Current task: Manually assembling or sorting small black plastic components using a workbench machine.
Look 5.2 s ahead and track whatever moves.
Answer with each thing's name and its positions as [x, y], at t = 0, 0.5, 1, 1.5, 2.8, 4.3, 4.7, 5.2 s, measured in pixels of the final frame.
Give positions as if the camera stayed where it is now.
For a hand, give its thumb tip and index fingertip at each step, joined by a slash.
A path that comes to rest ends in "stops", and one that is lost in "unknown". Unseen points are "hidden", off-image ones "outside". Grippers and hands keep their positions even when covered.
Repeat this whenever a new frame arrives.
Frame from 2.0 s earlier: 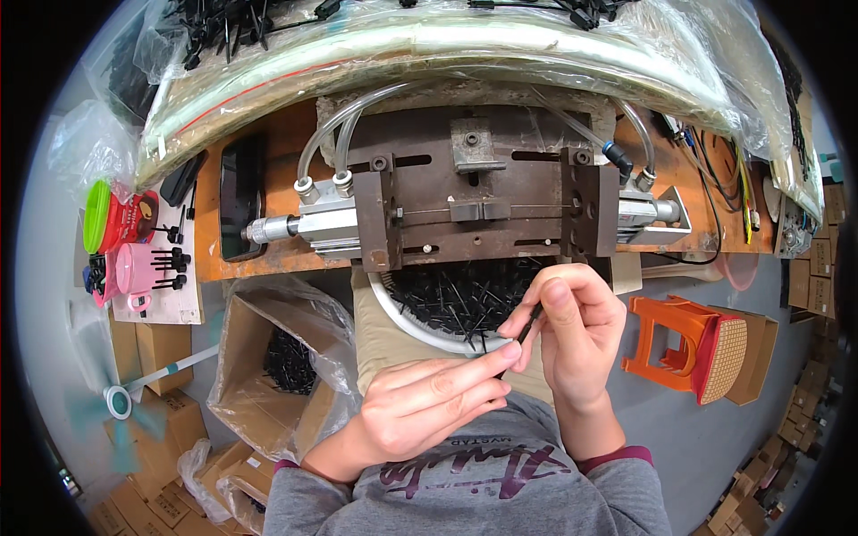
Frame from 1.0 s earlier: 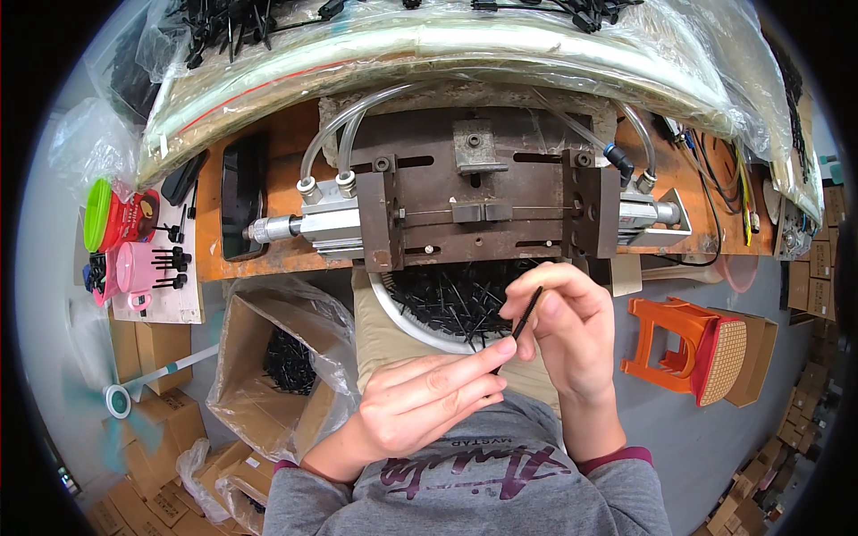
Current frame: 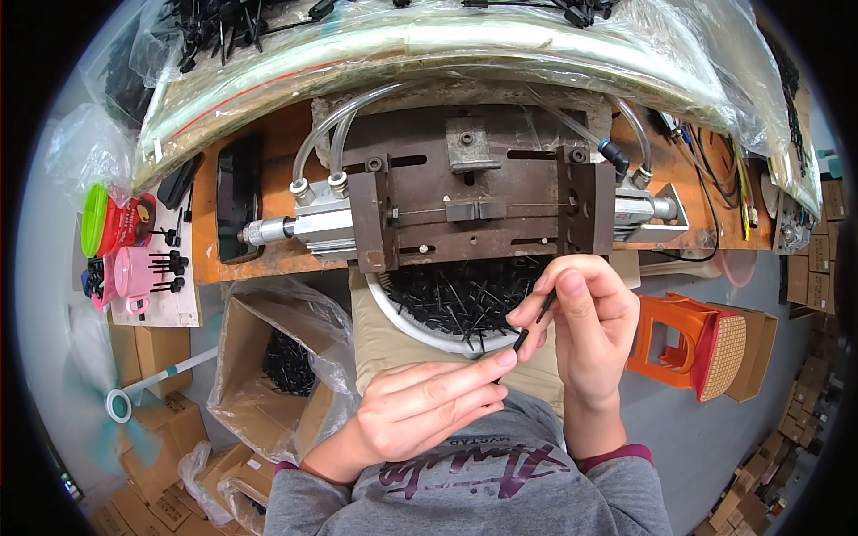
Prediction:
black plastic stem part: [526, 334] [525, 333] [520, 333] [516, 331] [505, 333] [522, 330] [516, 331] [511, 331]
left hand: [495, 409]/[497, 384] [494, 409]/[498, 384] [495, 408]/[497, 380] [492, 408]/[494, 378] [495, 342]/[495, 328] [493, 406]/[502, 381] [493, 404]/[500, 379] [491, 402]/[495, 379]
right hand: [569, 274]/[539, 281] [562, 282]/[531, 287] [548, 290]/[519, 290] [538, 293]/[512, 294] [500, 315]/[497, 304] [550, 271]/[524, 288] [541, 282]/[520, 291] [527, 288]/[508, 294]

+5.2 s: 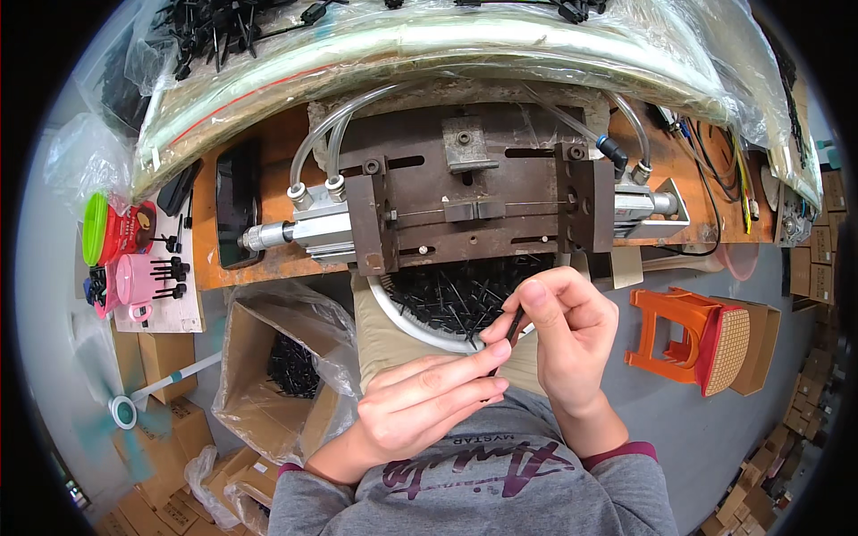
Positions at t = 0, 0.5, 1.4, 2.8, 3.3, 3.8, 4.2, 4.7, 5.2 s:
black plastic stem part: [512, 331] [511, 330] [475, 204] hidden hidden hidden hidden hidden hidden
black plastic stem part: hidden hidden hidden [533, 16] [482, 205] [480, 200] [479, 208] [526, 242] [539, 249]
black plastic stem part: hidden hidden hidden outside outside outside [455, 83] [479, 208] [475, 202]
left hand: [494, 402]/[497, 379] [494, 403]/[496, 375] [483, 285]/[485, 261] [469, 297]/[438, 222] outside [412, 2]/outside [454, 180]/[464, 122] [477, 293]/[481, 268] [479, 284]/[483, 259]
right hand: [527, 287]/[508, 293] [524, 289]/[507, 293] [544, 296]/[531, 287] [465, 18]/[497, 13] [492, 291]/[490, 274] [502, 283]/[493, 262] [501, 286]/[492, 262] [520, 310]/[532, 285] [525, 323]/[544, 294]

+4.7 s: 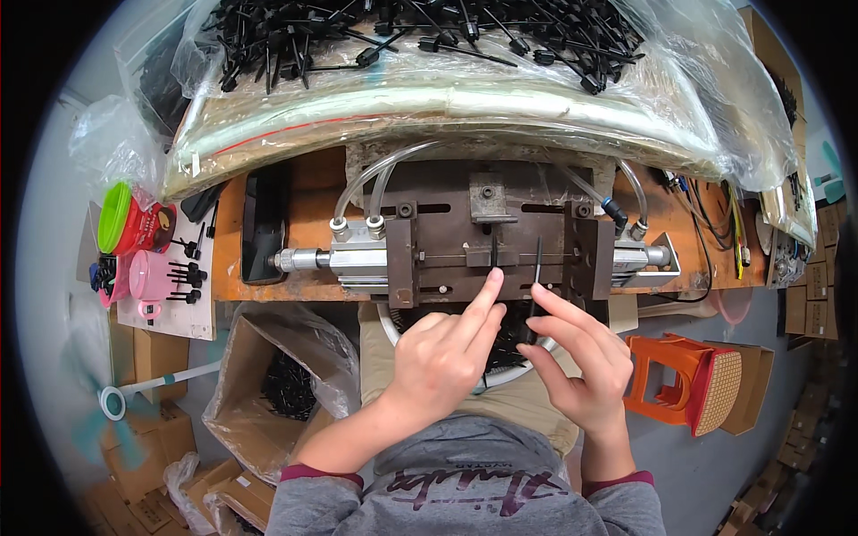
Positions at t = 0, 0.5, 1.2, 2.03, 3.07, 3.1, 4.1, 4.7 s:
black plastic stem part: [535, 288] [546, 294] [520, 343] hidden hidden hidden hidden hidden
black plastic stem part: [495, 255] [492, 249] [498, 388] hidden hidden hidden hidden hidden
black plastic stem part: [212, 225] [212, 225] [212, 225] [212, 225] [212, 225] [212, 225] [212, 225] [225, 203]
left hand: [486, 331]/[493, 309] [489, 323]/[495, 301] [504, 379]/[510, 368] [506, 390]/[519, 359] [607, 396]/[615, 395] [606, 401]/[615, 400] unknown
right hand: [525, 347]/[538, 325] [529, 359]/[548, 334] [515, 400]/[537, 361] [589, 355]/[569, 344] [644, 39]/[632, 58] [683, 40]/[670, 50] [520, 337]/[512, 330] [504, 346]/[497, 340]

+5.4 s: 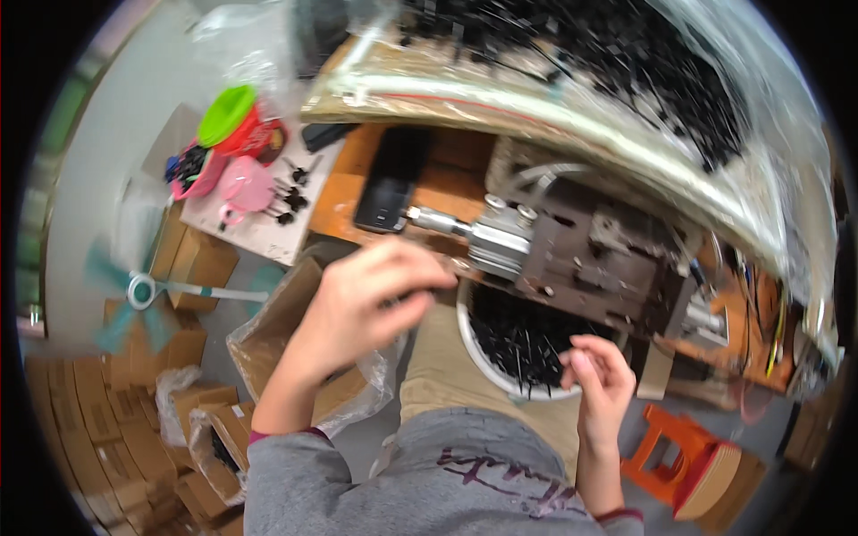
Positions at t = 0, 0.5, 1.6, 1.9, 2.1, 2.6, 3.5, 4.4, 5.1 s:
black plastic stem part: [462, 272] [569, 378] [567, 381] [569, 381] [567, 382] [567, 384] [588, 271] [588, 279] hidden
black plastic stem part: [507, 67] [507, 67] [507, 67] [507, 67] [507, 67] [507, 67] [507, 67] [614, 100] [591, 341]
left hand: [423, 300]/[443, 281] [535, 421]/[556, 403] [539, 412]/[555, 398] unknown
right hand: [577, 357]/[574, 343] [614, 345]/[596, 350] [611, 355]/[594, 352] [610, 358]/[594, 354] [609, 358]/[594, 353] [607, 360]/[593, 353] [608, 362]/[601, 352] [633, 107]/[638, 102] [610, 338]/[608, 321]

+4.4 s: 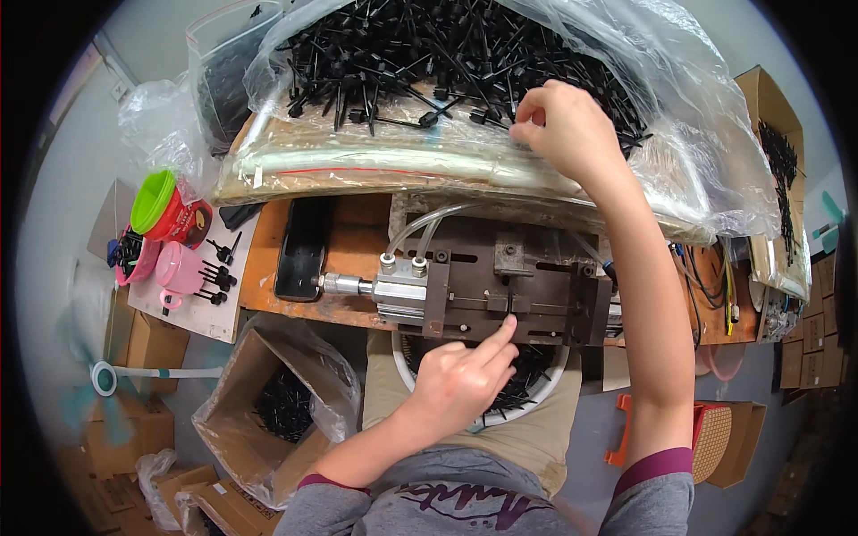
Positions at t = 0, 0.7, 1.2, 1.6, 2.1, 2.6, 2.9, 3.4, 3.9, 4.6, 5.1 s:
black plastic stem part: [504, 126] [509, 365] [522, 380] [506, 323] [510, 297] [511, 314] hidden hidden hidden hidden hidden
left hand: [507, 375]/[508, 357] [484, 393]/[500, 358] [497, 426]/[509, 404] [498, 391]/[501, 369] [503, 358]/[507, 342] [527, 457]/[535, 432] outside outside outside outside outside
right hand: [524, 129]/[529, 121] [529, 359]/[525, 342] [546, 340]/[528, 338] [562, 339]/[550, 326] [562, 362]/[551, 354] [567, 385]/[556, 376] [557, 418]/[539, 395] [529, 428]/[516, 409] [528, 428]/[515, 409] [528, 430]/[514, 410] [540, 427]/[516, 408]

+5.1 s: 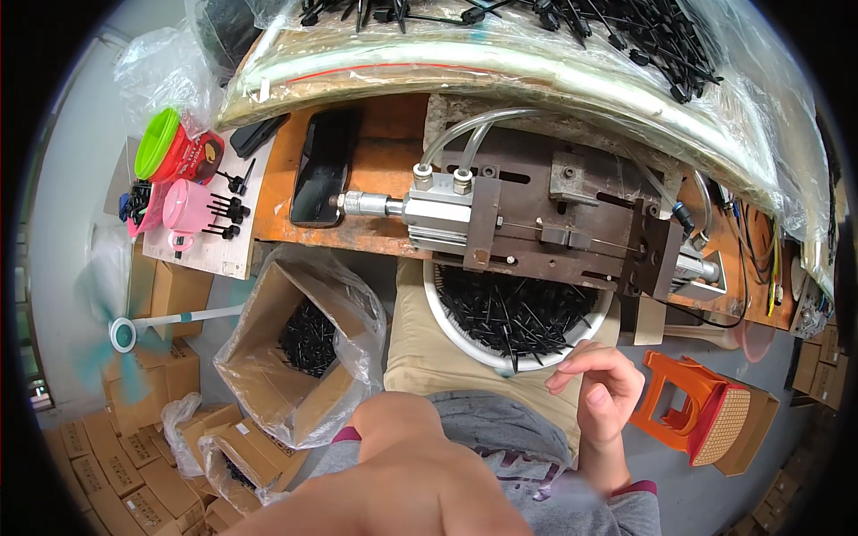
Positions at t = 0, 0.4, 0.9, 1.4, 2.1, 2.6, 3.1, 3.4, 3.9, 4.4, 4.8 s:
left hand: outside outside [318, 521]/[258, 404] [428, 330]/[425, 219] [514, 356]/[449, 295] [531, 429]/[458, 359] [530, 457]/[479, 333] outside outside outside outside
right hand: [593, 391]/[564, 363] [586, 392]/[567, 364] [585, 394]/[566, 361] [578, 383]/[568, 355] [572, 378]/[567, 355] [570, 379]/[565, 356] [565, 377]/[562, 357] [560, 378]/[557, 357] stops

